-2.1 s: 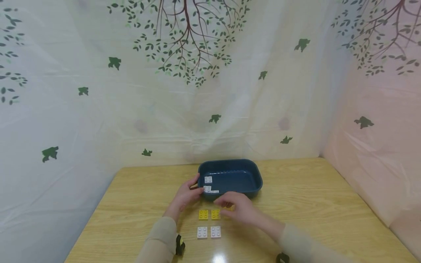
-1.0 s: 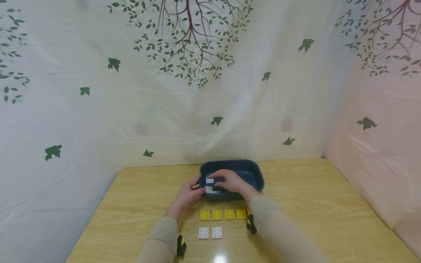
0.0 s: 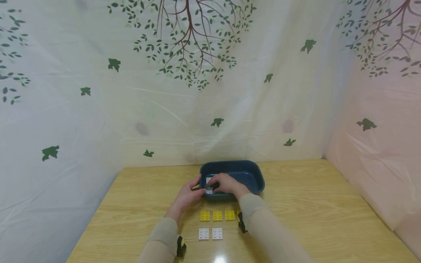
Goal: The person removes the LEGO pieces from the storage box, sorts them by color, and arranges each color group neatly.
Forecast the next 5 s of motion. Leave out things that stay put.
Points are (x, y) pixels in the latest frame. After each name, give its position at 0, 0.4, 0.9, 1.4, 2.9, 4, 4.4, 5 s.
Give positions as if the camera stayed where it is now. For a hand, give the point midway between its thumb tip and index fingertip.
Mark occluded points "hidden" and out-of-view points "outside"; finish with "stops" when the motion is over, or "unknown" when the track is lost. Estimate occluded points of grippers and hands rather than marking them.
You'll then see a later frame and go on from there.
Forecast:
white square LEGO piece: (217, 195) (217, 195) (223, 188) (223, 186) (230, 187) (236, 202) (234, 218) (233, 234)
right hand: (209, 190) (212, 188) (218, 183) (221, 185) (230, 187) (235, 202) (234, 217) (232, 234)

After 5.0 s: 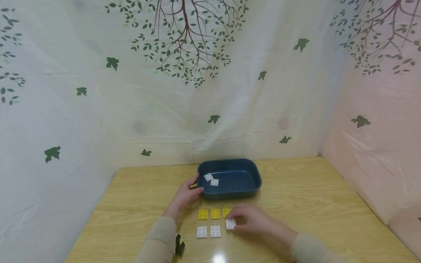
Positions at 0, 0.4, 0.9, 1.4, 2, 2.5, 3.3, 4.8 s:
right hand: (230, 224) (229, 228) (228, 231) (228, 231) (228, 204) (222, 184) (216, 178) (213, 176)

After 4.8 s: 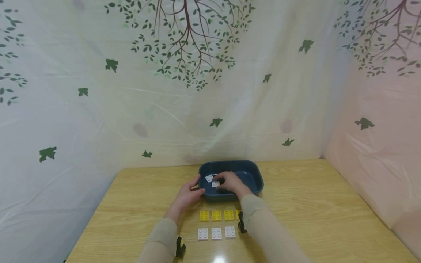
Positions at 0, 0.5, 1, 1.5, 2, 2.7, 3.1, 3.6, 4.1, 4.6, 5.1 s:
white square LEGO piece: (216, 184) (215, 184) (218, 181) (225, 184) (233, 185) (242, 195) (245, 206) (246, 221) (246, 229) (246, 233) (246, 234)
right hand: (215, 184) (215, 184) (218, 181) (225, 184) (233, 186) (242, 196) (245, 207) (247, 220) (245, 229) (247, 234) (246, 235)

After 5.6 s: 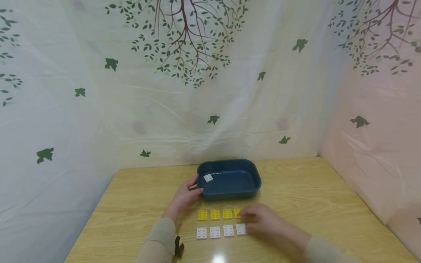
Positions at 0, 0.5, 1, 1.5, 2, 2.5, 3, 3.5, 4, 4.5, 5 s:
right hand: (242, 222) (235, 209) (221, 192) (212, 178) (210, 175) (208, 174) (206, 176) (208, 180) (210, 183) (211, 183) (215, 181)

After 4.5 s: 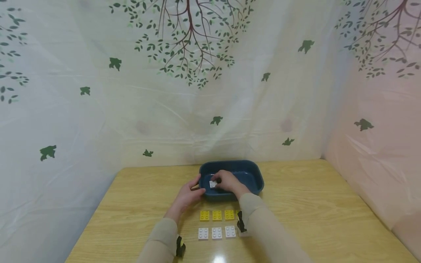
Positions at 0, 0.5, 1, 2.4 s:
white square LEGO piece: (213, 183) (217, 182) (226, 182) (248, 205)
right hand: (214, 184) (217, 182) (225, 182) (249, 204)

